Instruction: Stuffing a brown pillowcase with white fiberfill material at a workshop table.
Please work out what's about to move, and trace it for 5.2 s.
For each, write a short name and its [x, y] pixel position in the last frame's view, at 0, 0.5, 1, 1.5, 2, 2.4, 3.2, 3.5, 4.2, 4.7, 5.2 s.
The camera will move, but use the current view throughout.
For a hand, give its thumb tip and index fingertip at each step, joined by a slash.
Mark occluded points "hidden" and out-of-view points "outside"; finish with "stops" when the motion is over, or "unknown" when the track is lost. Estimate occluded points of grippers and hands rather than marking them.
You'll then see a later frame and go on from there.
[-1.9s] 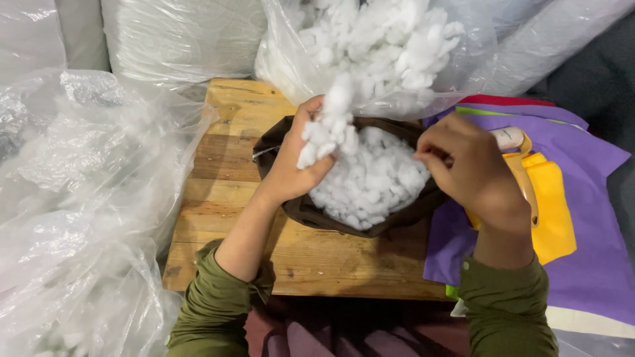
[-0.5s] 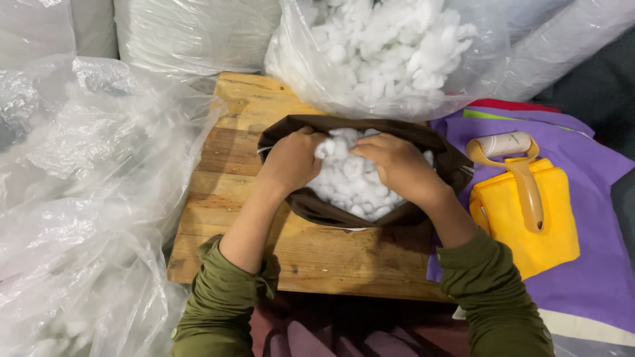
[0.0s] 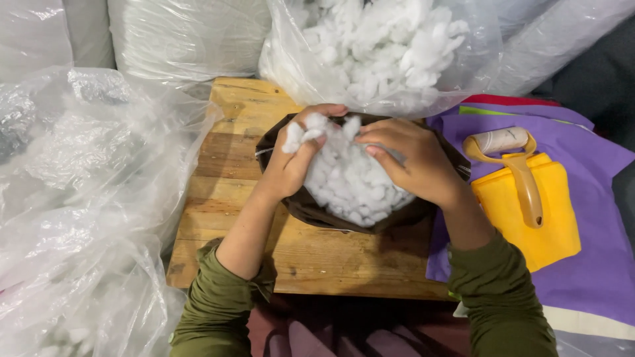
brown pillowcase: [359, 175] [359, 175] [359, 175] [359, 175] [359, 175] [359, 175] [359, 175] [359, 175] [367, 179] [356, 183] [363, 188]
handful of white fiberfill: [308, 133] [303, 137] [387, 141] [347, 147] [364, 161] [367, 150] hidden hidden hidden hidden hidden
left hand: [321, 133]/[341, 105] [303, 129]/[339, 114] [378, 197]/[369, 114] [306, 134]/[315, 155] [367, 164]/[372, 154] [345, 143]/[344, 144] [349, 184]/[354, 151] [338, 168]/[341, 143] [301, 161]/[304, 112] [278, 143]/[280, 107] [300, 171]/[305, 133]
right hand: [367, 148]/[357, 140] [386, 157]/[379, 160] [392, 146]/[384, 118] [401, 145]/[388, 144] [373, 159]/[369, 159] [399, 152]/[392, 155] [363, 194]/[349, 162] [382, 175]/[368, 157] [344, 203]/[338, 191] [404, 176]/[395, 167] [440, 168]/[453, 185]

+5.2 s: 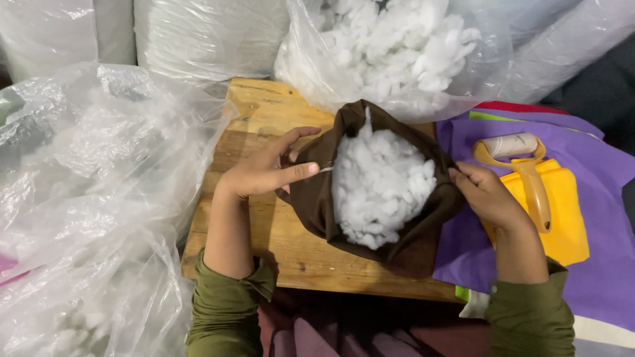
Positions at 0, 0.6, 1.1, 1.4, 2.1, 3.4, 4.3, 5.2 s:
brown pillowcase: [375, 186] [384, 170] [389, 177] [389, 188] [392, 185] [388, 189] [384, 185] [384, 185]
left hand: [316, 167]/[320, 131] [303, 120]/[305, 105] [308, 146]/[311, 114] [324, 157]/[334, 125] [295, 171]/[317, 153] [305, 150]/[299, 110] [345, 194]/[346, 163] [350, 184]/[348, 141]
right hand: [450, 171]/[463, 187] [506, 143]/[487, 143] [492, 182]/[497, 172] [484, 173]/[492, 163] [511, 189]/[502, 169] [490, 183]/[474, 166] [404, 203]/[402, 177] [413, 215]/[394, 189]

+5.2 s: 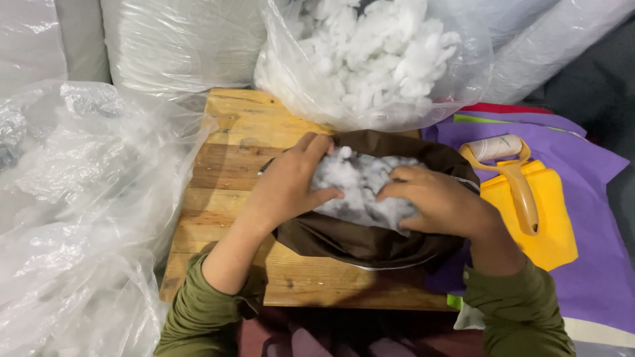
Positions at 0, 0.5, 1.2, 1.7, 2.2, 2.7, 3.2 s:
left hand: [335, 199]/[331, 155] [324, 226]/[336, 194] [346, 226]/[366, 162] [334, 234]/[364, 174] [314, 168]/[298, 140] [291, 158]/[278, 148] [286, 182]/[298, 162]
right hand: [401, 227]/[381, 200] [393, 208]/[384, 188] [391, 224]/[374, 193] [376, 229]/[356, 192] [437, 158]/[433, 148] [490, 148]/[481, 149] [413, 230]/[418, 221]

